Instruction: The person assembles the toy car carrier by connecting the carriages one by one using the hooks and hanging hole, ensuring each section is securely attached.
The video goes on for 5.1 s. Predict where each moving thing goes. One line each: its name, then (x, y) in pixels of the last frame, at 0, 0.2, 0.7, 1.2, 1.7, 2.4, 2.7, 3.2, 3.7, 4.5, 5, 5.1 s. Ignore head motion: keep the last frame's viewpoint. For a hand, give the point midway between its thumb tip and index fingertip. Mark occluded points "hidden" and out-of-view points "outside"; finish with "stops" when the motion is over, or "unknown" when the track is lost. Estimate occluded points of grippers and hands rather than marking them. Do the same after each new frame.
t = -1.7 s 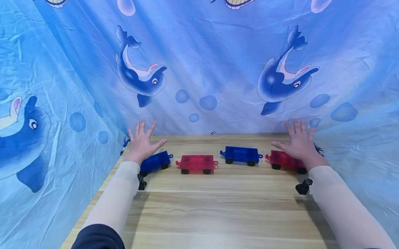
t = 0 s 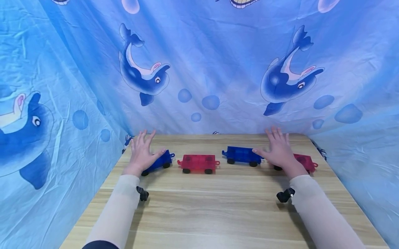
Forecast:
left hand: (155, 140) (154, 140) (152, 140) (156, 144) (159, 151) (160, 159) (160, 159) (162, 158) (165, 160) stops
right hand: (258, 139) (253, 139) (241, 141) (225, 145) (208, 156) (202, 166) stops

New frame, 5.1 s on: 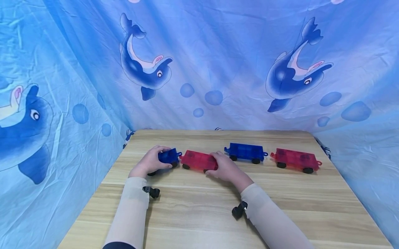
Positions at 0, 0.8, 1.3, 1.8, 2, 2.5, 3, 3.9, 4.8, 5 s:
blue toy carriage: (163, 160) (162, 161) (158, 162) (155, 163) stops
left hand: (167, 158) (167, 160) (161, 160) (157, 162) (155, 163) (159, 160) (172, 157) (198, 162) (202, 164) (202, 164)
right hand: (204, 164) (204, 164) (203, 162) (201, 163) (199, 165) (200, 165) (209, 159) (227, 148) (235, 149) (235, 150)

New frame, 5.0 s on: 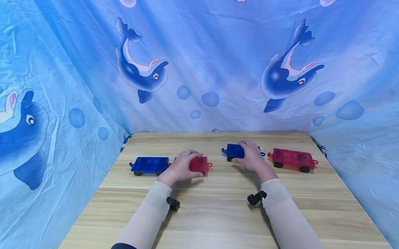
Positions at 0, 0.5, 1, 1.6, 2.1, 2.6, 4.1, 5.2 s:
blue toy carriage: (243, 153) (243, 153) (242, 156) (240, 160) (239, 162) (237, 162) (229, 164) (228, 165)
right hand: (232, 150) (233, 152) (233, 153) (231, 159) (230, 161) (228, 162) (220, 164) (219, 165)

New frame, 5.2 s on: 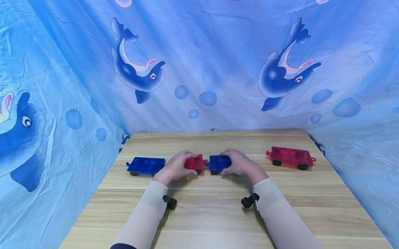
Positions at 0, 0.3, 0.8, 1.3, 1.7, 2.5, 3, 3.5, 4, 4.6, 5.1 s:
blue toy carriage: (147, 166) (147, 166) (145, 166) (140, 166) (137, 165) stops
red toy carriage: (187, 165) (187, 164) (186, 165) (180, 165) (177, 165) stops
blue toy carriage: (226, 164) (227, 164) (226, 164) (220, 163) (217, 163) stops
left hand: (194, 165) (194, 165) (192, 167) (186, 166) (183, 166) (181, 166) (184, 163) (190, 157) (209, 156) (221, 160) (221, 164)
right hand: (217, 164) (218, 164) (217, 164) (217, 164) (218, 164) (218, 164) (218, 162) (238, 152) (260, 145) (273, 149) (277, 152)

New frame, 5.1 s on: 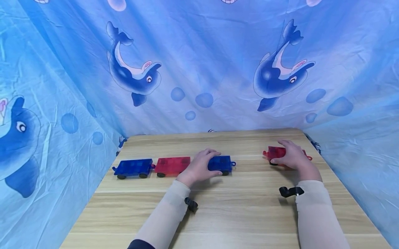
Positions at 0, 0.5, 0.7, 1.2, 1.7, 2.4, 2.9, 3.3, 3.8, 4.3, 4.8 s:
red toy carriage: (287, 156) (287, 157) (286, 157) (282, 159) (280, 159) (277, 159) (270, 159) (263, 160) (256, 161) (252, 162) (251, 162)
right hand: (274, 152) (274, 154) (274, 155) (270, 157) (268, 157) (264, 158) (257, 158) (250, 159) (242, 161) (239, 162) (237, 163)

